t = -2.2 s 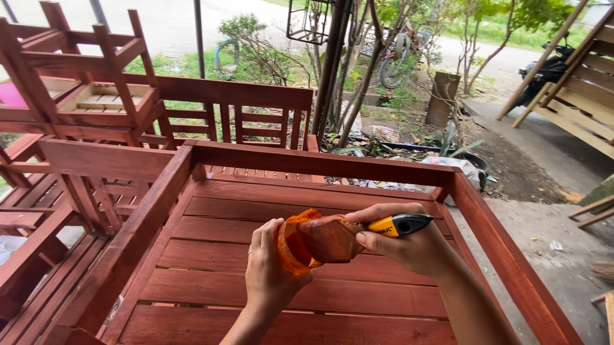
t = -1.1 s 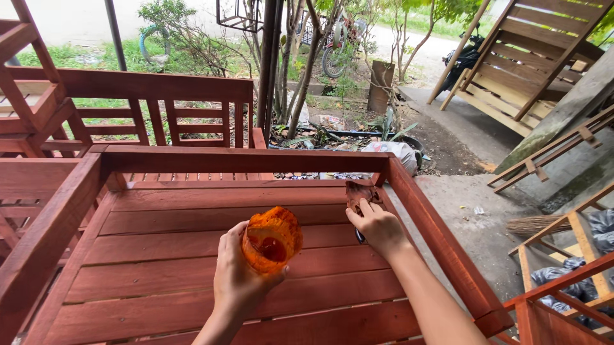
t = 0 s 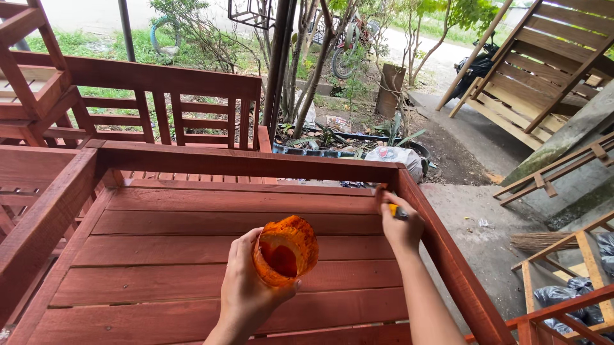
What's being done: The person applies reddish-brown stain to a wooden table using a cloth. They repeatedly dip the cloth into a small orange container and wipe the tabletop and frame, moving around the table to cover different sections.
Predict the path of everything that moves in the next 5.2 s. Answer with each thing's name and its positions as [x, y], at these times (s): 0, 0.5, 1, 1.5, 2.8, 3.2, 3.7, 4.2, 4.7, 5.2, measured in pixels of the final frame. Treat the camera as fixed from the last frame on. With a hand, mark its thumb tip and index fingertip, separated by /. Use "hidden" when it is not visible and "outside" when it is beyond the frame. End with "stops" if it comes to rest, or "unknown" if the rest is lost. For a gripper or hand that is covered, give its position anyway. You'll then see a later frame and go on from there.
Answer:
orange plastic stain container: [285, 252] [283, 255] [258, 245] [246, 244] [90, 289] [95, 279] [93, 282] [81, 291] [94, 300] [113, 281]
paintbrush with yellow and black handle: [390, 203] [397, 220] [389, 204] [392, 206] [101, 194] [111, 190] [104, 191] [108, 196] [201, 180] [210, 184]
left hand: [295, 281]/[263, 226] [293, 287]/[260, 229] [272, 275]/[239, 221] [260, 275]/[224, 220] [124, 310]/[29, 275] [128, 301]/[37, 268] [126, 305]/[32, 271] [116, 313]/[18, 279] [129, 325]/[46, 285] [143, 309]/[76, 266]
right hand: [386, 205]/[390, 195] [410, 229]/[402, 216] [400, 211]/[395, 205] [397, 205]/[394, 202] [105, 203]/[84, 198] [120, 205]/[97, 200] [112, 203]/[94, 196] [113, 201]/[96, 203] [202, 172]/[199, 168] [213, 177]/[218, 179]

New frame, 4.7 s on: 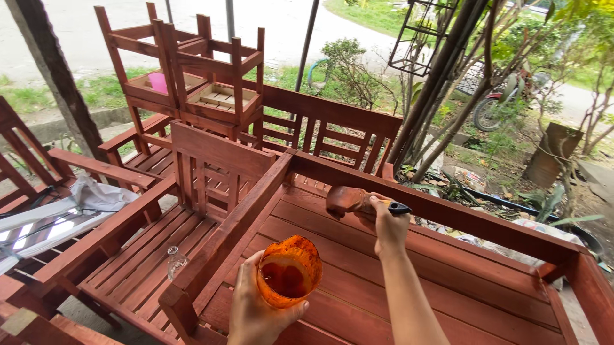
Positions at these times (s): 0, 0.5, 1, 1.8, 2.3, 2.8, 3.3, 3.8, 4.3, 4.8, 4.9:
orange plastic stain container: [289, 271] [300, 262] [330, 264] [368, 285] [345, 264] [326, 258] [288, 259] [309, 267] [318, 274] stops
paintbrush with yellow and black handle: [366, 204] [364, 209] [494, 269] [412, 291] [452, 264] [512, 294] [357, 245] [525, 305] [435, 288] [463, 302] [499, 321]
left hand: [305, 302]/[266, 247] [314, 294]/[281, 241] [340, 296]/[313, 239] [371, 304]/[353, 251] [354, 298]/[327, 240] [339, 290]/[305, 236] [307, 290]/[274, 245] [328, 299]/[292, 251] [334, 308]/[300, 256] stops
right hand: [370, 198]/[367, 194] [369, 204]/[371, 207] [488, 262]/[492, 261] [408, 291]/[402, 278] [462, 262]/[455, 259] [513, 288]/[518, 290] [356, 246]/[356, 243] [524, 295]/[525, 293] [441, 298]/[439, 289] [470, 318]/[467, 306] [498, 330]/[493, 316]

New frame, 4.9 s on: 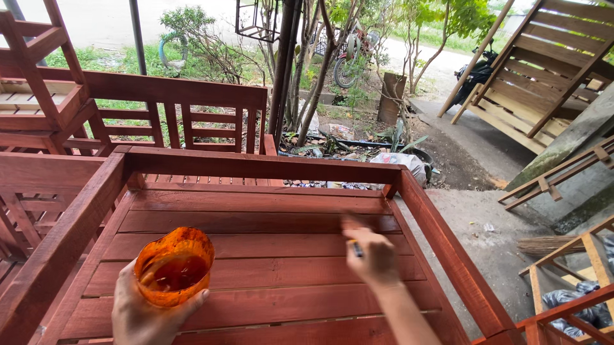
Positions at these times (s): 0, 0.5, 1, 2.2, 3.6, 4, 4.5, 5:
orange plastic stain container: [174, 266] [158, 271] [128, 280] [121, 277] [127, 243] [131, 245] [129, 245] [159, 245]
paintbrush with yellow and black handle: [353, 236] [376, 233] [197, 217] [154, 193] [350, 211] [220, 187] [241, 183] [295, 195]
left hand: [205, 289]/[151, 254] [191, 295]/[137, 261] [163, 301]/[105, 274] [159, 293]/[93, 271] [162, 262]/[108, 239] [166, 264]/[115, 241] [165, 265]/[110, 245] [179, 270]/[126, 229]
right hand: [354, 243]/[349, 234] [367, 238]/[364, 227] [194, 217]/[200, 217] [156, 188]/[154, 192] [348, 200]/[346, 200] [222, 178]/[225, 188] [247, 174]/[251, 184] [299, 189]/[296, 186]

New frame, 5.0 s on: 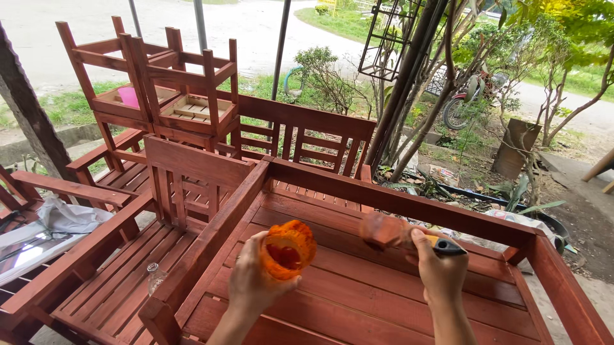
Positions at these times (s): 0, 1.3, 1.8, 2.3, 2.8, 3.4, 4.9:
orange plastic stain container: [287, 250] [309, 245] [281, 250] [257, 257] [255, 255] [255, 251] [319, 274]
paintbrush with yellow and black handle: [413, 238] [416, 244] [447, 254] [338, 215] [398, 233] [341, 212] [410, 259]
left hand: [297, 278]/[268, 230] [322, 275]/[287, 228] [300, 280]/[260, 238] [278, 283]/[239, 245] [281, 280]/[243, 243] [279, 274]/[243, 238] [342, 304]/[307, 255]
right hand: [419, 233]/[414, 229] [430, 241]/[427, 243] [440, 251]/[442, 248] [339, 212]/[339, 209] [402, 226]/[403, 226] [339, 205]/[340, 204] [413, 269]/[408, 259]

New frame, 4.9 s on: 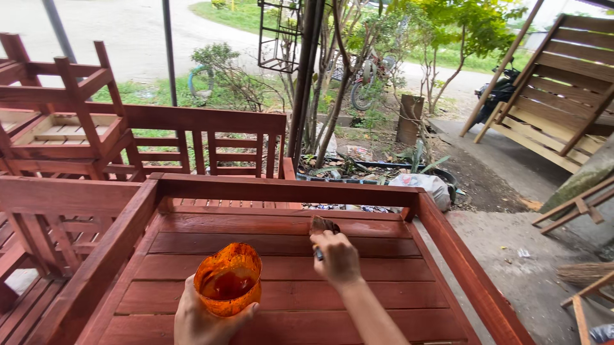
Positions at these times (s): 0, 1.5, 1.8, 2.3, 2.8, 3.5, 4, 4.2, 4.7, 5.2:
orange plastic stain container: [227, 280] [248, 282] [248, 284] [237, 289] [210, 294] [202, 315] [179, 313] [179, 313] [197, 305] [169, 310]
paintbrush with yellow and black handle: [320, 237] [363, 233] [397, 232] [386, 236] [303, 227] [230, 297] [300, 255] [315, 253] [427, 262] [248, 254]
left hand: [256, 302]/[211, 264] [271, 306]/[230, 264] [273, 307]/[230, 263] [263, 314]/[219, 273] [230, 322]/[184, 279] [217, 330]/[163, 293] [200, 342]/[140, 301] [205, 341]/[143, 301] [225, 329]/[163, 293] [201, 334]/[140, 302]
right hand: [324, 245]/[319, 238] [366, 241]/[361, 232] [397, 241]/[392, 232] [381, 243]/[379, 238] [306, 223]/[303, 215] [219, 308]/[215, 301] [304, 251]/[305, 246] [320, 245]/[320, 242] [416, 251]/[423, 251] [246, 247]/[248, 250]

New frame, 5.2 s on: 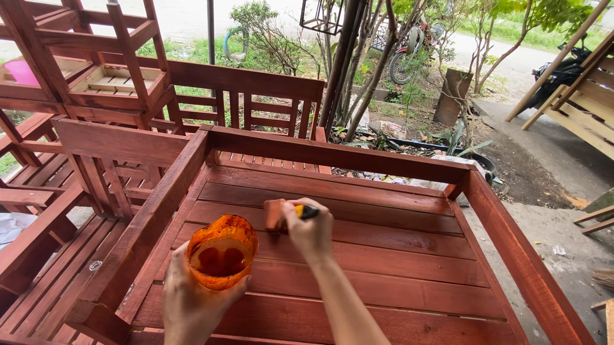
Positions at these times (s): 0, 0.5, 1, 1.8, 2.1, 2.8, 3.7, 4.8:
orange plastic stain container: [222, 252] [256, 250] [282, 245] [273, 239] [266, 236] [216, 257] [200, 260] [202, 261]
paintbrush with yellow and black handle: [291, 213] [442, 246] [465, 251] [436, 252] [471, 257] [314, 222] [345, 209] [237, 198]
left hand: [249, 276]/[197, 242] [278, 277]/[234, 238] [300, 272]/[260, 231] [291, 266]/[254, 223] [285, 263]/[247, 221] [243, 280]/[192, 247] [235, 278]/[183, 252] [235, 279]/[196, 250]
right hand: [290, 206]/[290, 209] [435, 240]/[437, 238] [461, 241]/[465, 242] [435, 257]/[433, 249] [463, 265]/[461, 255] [304, 219]/[308, 220] [339, 202]/[336, 201] [232, 192]/[229, 194]

